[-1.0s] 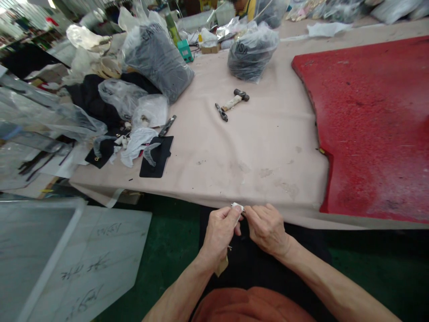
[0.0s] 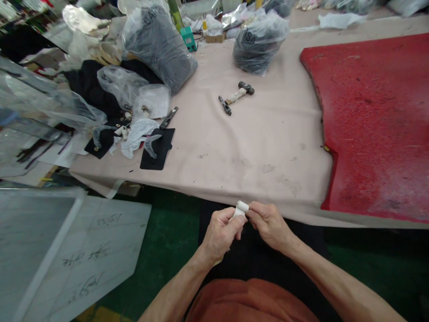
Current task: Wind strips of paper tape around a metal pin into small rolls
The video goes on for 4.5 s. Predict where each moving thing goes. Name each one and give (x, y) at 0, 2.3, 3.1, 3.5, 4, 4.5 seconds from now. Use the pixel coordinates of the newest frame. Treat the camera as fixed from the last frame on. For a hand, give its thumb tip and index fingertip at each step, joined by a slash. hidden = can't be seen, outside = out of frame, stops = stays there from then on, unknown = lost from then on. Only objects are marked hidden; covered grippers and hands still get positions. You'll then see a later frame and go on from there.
metal pin with white tape roll: (243, 207) (248, 196) (241, 202) (237, 204) (240, 208) (241, 205)
short tan-backed paper tape strip: (237, 216) hidden (236, 210) (227, 229) (213, 259) (211, 260)
left hand: (243, 215)/(245, 226) (254, 197)/(248, 211) (240, 211)/(239, 224) (241, 203)/(238, 222) (242, 210)/(241, 224) (242, 211)/(243, 226)

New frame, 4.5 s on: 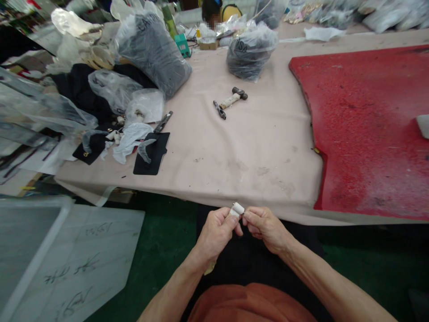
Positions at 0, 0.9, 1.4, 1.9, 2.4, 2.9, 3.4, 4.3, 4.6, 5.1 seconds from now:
metal pin with white tape roll: (239, 208) (238, 210) (241, 209) (246, 209) (249, 206) (247, 205) (244, 209) (243, 209) (248, 204) (242, 203)
short tan-backed paper tape strip: (210, 267) (210, 269) (210, 267) (211, 265) (212, 263) (212, 267) (211, 269) (208, 271) (205, 271) (183, 260)
left hand: (240, 214)/(241, 230) (239, 223)/(242, 227) unknown

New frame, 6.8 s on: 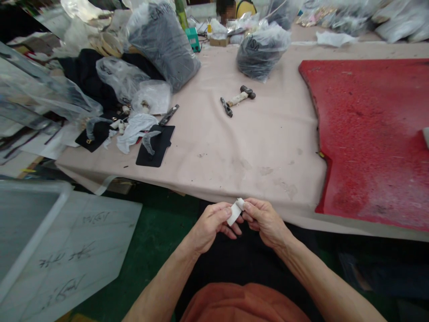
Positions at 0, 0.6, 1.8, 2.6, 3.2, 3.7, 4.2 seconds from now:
metal pin with white tape roll: (241, 203) (237, 203) (233, 202) (228, 205) (230, 207) (227, 208) (221, 212)
left hand: (235, 210)/(242, 215) (236, 207)/(236, 222) (231, 211)/(232, 222) (227, 207)/(228, 220) (228, 212)/(228, 226) (227, 212)/(228, 224) (223, 213)/(226, 221)
right hand: (242, 202)/(239, 211) (238, 204)/(234, 203) (239, 208)/(231, 199) (232, 211)/(224, 203) (230, 209)/(228, 208) (231, 213)/(225, 207) (228, 218)/(218, 210)

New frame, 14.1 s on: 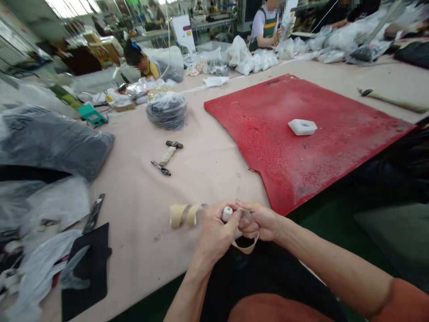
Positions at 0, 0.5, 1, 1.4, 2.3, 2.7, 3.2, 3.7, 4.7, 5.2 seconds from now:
metal pin with white tape roll: (227, 214) (263, 269) (268, 296) (256, 287) (321, 251) outside (416, 272) (387, 266) (300, 253) (295, 250)
long curly tan and white paper tape strip: (196, 215) (245, 229) (261, 250) (251, 241) (290, 227) (334, 230) outside outside (312, 245) (304, 234)
left hand: (238, 212)/(240, 213) (288, 269)/(283, 274) (296, 300)/(287, 301) (281, 282)/(273, 285) (351, 258)/(337, 256) outside unknown
right hand: (232, 201)/(233, 216) (294, 257)/(287, 256) (302, 288)/(293, 280) (281, 272)/(276, 272) (316, 242)/(295, 230) (363, 245)/(344, 238) outside unknown

